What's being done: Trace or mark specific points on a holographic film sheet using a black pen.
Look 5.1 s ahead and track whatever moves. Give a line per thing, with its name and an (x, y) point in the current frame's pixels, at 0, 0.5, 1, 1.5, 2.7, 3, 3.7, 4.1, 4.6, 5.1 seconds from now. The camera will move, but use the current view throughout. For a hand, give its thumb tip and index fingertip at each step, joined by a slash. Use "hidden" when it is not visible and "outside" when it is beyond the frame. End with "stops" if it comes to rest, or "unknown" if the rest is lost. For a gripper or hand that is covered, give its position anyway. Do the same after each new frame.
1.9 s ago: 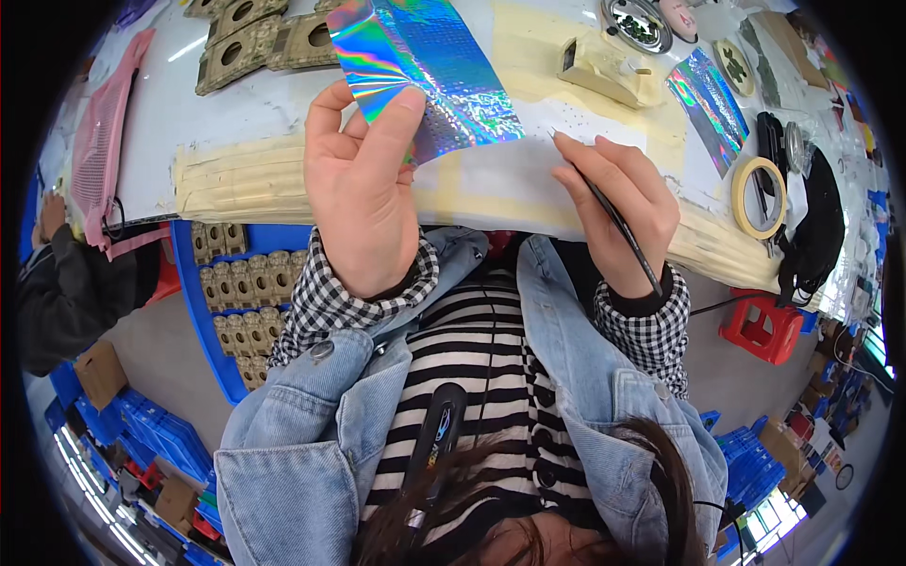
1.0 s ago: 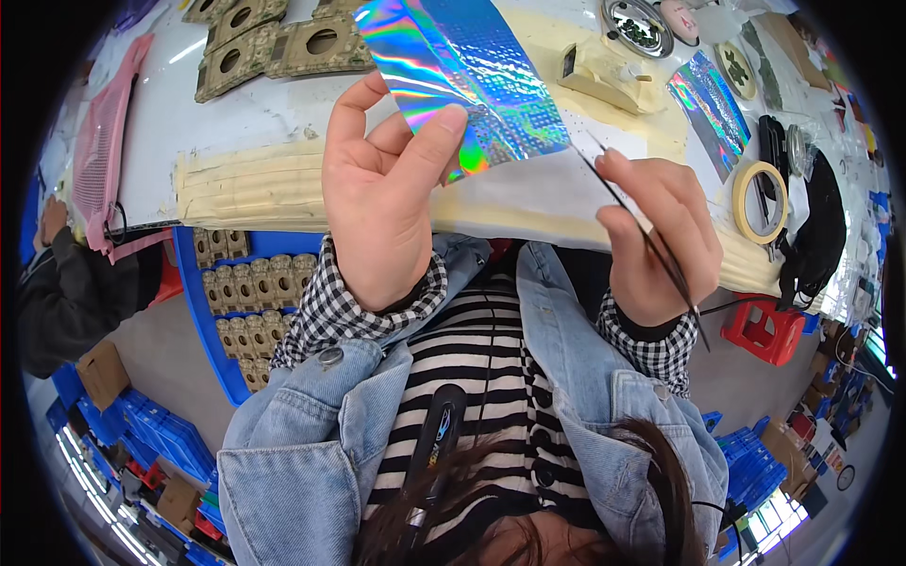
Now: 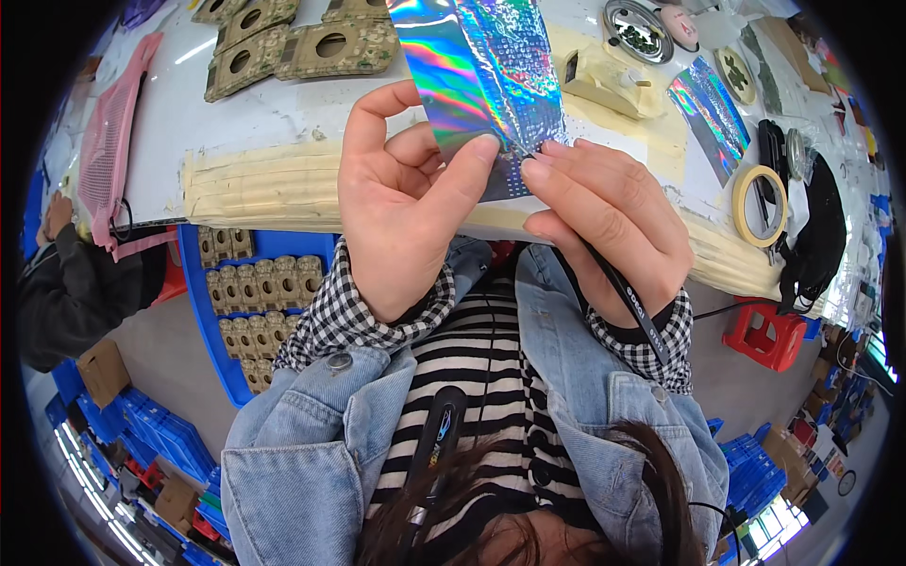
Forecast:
holographic sticker sheet: (483, 82) (486, 81) (484, 82) (494, 91) (488, 87) (485, 85) (483, 86) (484, 86) (492, 100) (494, 105)
left hand: (485, 145)/(430, 87) (489, 148)/(431, 86) (488, 150)/(430, 86) (491, 140)/(437, 85) (490, 145)/(441, 90) (490, 147)/(436, 88) (491, 144)/(436, 90) (491, 145)/(436, 89) (487, 140)/(448, 92) (489, 144)/(457, 93)

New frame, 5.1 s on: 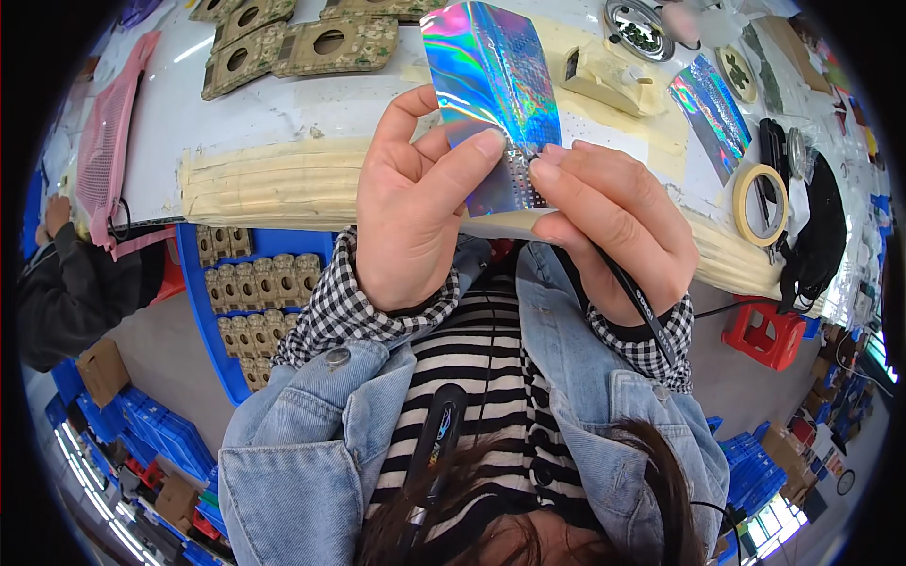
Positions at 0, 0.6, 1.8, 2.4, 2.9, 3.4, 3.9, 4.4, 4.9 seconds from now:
holographic sticker sheet: (494, 102) (491, 102) (426, 81) (424, 81) (419, 80) (414, 80) (471, 89) (476, 101) (467, 98)
black tweezers: (607, 259) (604, 262) (603, 227) (619, 199) (614, 199) (619, 202) (623, 248) (616, 257) (616, 257)
left hand: (488, 141)/(457, 90) (486, 141)/(451, 89) (406, 114)/(376, 74) (403, 113)/(374, 74) (390, 107)/(380, 73) (394, 107)/(376, 77) (475, 141)/(445, 98) (484, 151)/(445, 96) (486, 150)/(439, 96)
right hand: (533, 226)/(542, 173) (528, 229)/(538, 177) (562, 184)/(565, 154) (569, 170)/(574, 143) (566, 170)/(567, 140) (567, 169)/(573, 140) (542, 225)/(559, 162) (533, 232)/(536, 174) (534, 230)/(536, 177)

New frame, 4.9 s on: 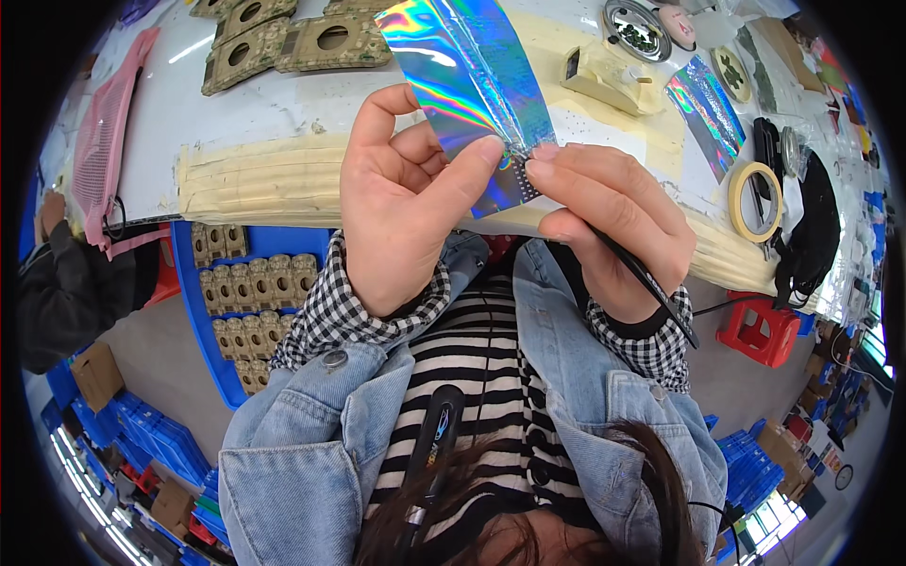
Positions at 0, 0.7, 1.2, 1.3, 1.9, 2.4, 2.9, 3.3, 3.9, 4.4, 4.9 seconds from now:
holographic sticker sheet: (473, 93) (473, 95) (476, 95) (478, 95) (490, 109) (483, 99) (481, 101) (480, 101) (422, 84) (430, 87) (430, 87)
black tweezers: (620, 249) (619, 246) (604, 256) (601, 260) (598, 266) (637, 204) (635, 176) (633, 174) (654, 160) (635, 157) (635, 162)
left hand: (492, 145)/(444, 91) (492, 143)/(444, 89) (492, 141)/(445, 88) (490, 139)/(447, 89) (484, 141)/(459, 96) (486, 137)/(443, 89) (496, 146)/(448, 93) (498, 148)/(450, 95) (418, 109)/(380, 74) (425, 111)/(391, 72) (424, 113)/(388, 73)
right hand: (539, 224)/(542, 171) (536, 220)/(544, 167) (526, 221)/(540, 168) (523, 227)/(538, 170) (522, 235)/(535, 179) (574, 203)/(568, 154) (605, 155)/(559, 143) (611, 155)/(561, 145) (604, 138)/(585, 129) (575, 133)/(577, 129) (576, 134)/(579, 129)

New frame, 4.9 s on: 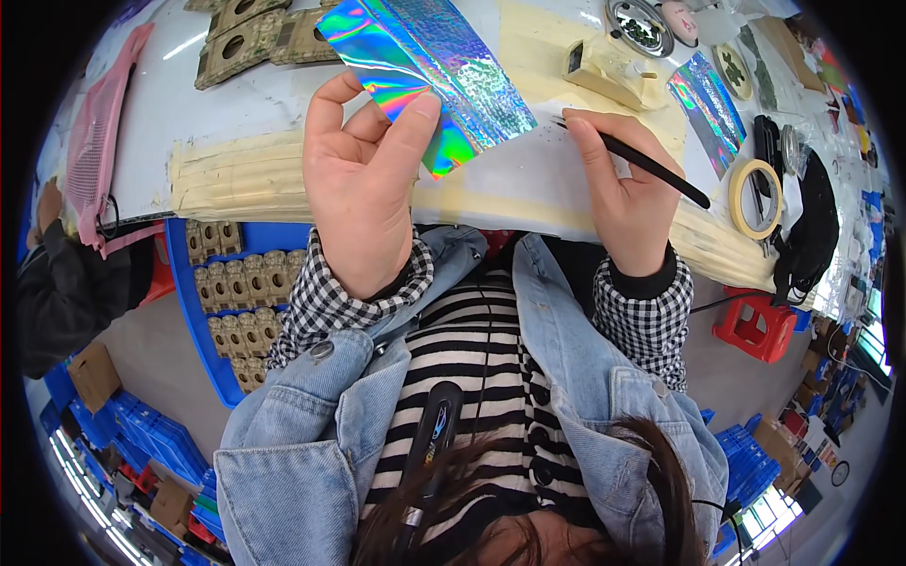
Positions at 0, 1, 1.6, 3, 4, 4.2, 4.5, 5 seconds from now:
holographic sticker sheet: (429, 78) (427, 80) (463, 80) (451, 78) (454, 86) stops
black tweezers: (637, 157) (627, 165) (649, 206) (632, 180) (628, 171) (629, 169) (636, 185) hidden
left hand: (422, 105)/(386, 64) (422, 104)/(379, 72) (467, 127)/(429, 80) (483, 135)/(432, 78) (480, 135)/(434, 80) (481, 137)/(438, 81) (482, 140)/(442, 83) (487, 147)/(451, 77)
right hand: (577, 127)/(580, 123) (575, 129)/(581, 122) (577, 182)/(570, 146) (567, 161)/(552, 130) (580, 154)/(550, 130) (592, 152)/(554, 128) (582, 166)/(560, 139) unknown

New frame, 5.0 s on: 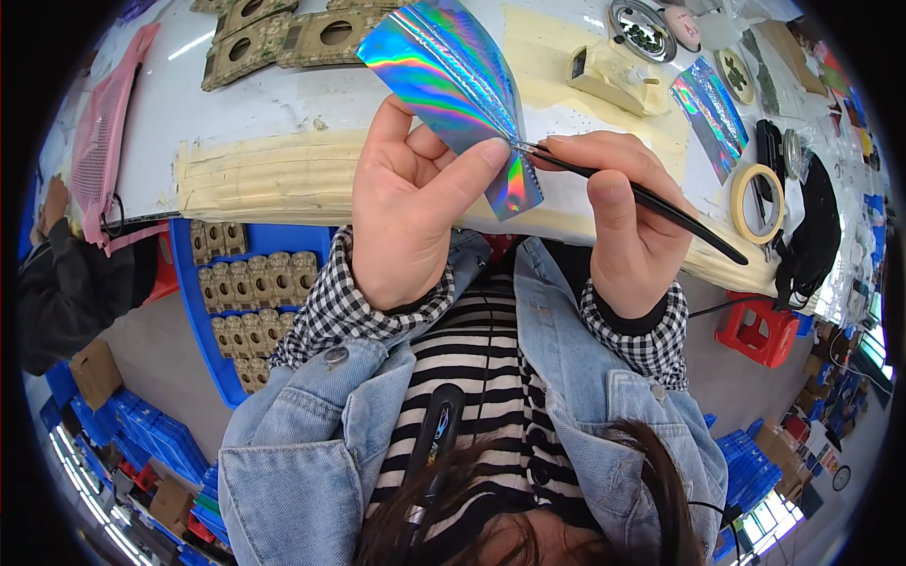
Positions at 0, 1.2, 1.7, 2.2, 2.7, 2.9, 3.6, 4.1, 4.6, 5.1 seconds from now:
holographic sticker sheet: (460, 96) (463, 105) (470, 99) (464, 97) (463, 97) (461, 98) (493, 101) (495, 122) (488, 124) (485, 122)
black tweezers: hidden (636, 186) (628, 238) (611, 250) (599, 258) (600, 258) (619, 270) stops
left hand: (492, 152)/(458, 82) (493, 148)/(454, 85) (495, 150)/(456, 86) (492, 153)/(454, 90) (490, 147)/(452, 87) (491, 146)/(449, 87) (494, 146)/(473, 84) (497, 154)/(475, 99) (494, 156)/(470, 99) (496, 155)/(467, 102)

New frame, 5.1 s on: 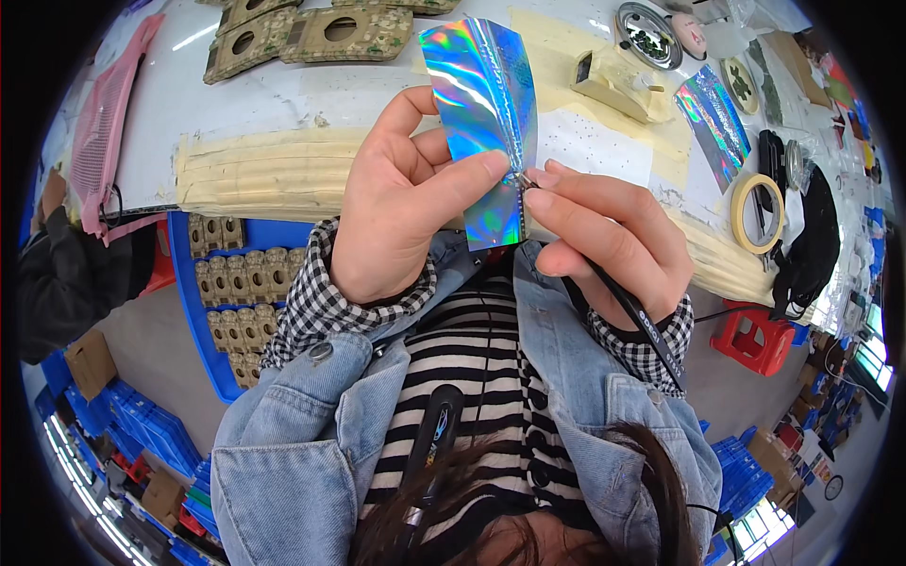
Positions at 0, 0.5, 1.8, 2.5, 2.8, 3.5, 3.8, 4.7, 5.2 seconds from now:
holographic sticker sheet: (487, 125) (486, 121) (492, 134) (492, 133) (457, 107) (426, 97) (426, 98) (480, 98) (486, 110)
black tweezers: (612, 283) (603, 284) (592, 300) (591, 299) (611, 263) (598, 222) (612, 200) (607, 282) (606, 275)
left hand: (497, 158)/(470, 103) (499, 158)/(469, 101) (498, 148)/(483, 105) (493, 149)/(479, 106) (442, 120)/(425, 79) (400, 106)/(379, 73) (399, 108)/(378, 75) (476, 151)/(467, 92) (485, 151)/(466, 98)
right hand: (534, 273)/(537, 198) (525, 247)/(535, 194) (515, 260)/(534, 202) (516, 261)/(534, 202) (549, 210)/(563, 174) (552, 176)/(561, 154) (562, 176)/(574, 149) (529, 267)/(527, 181) (530, 265)/(534, 182)

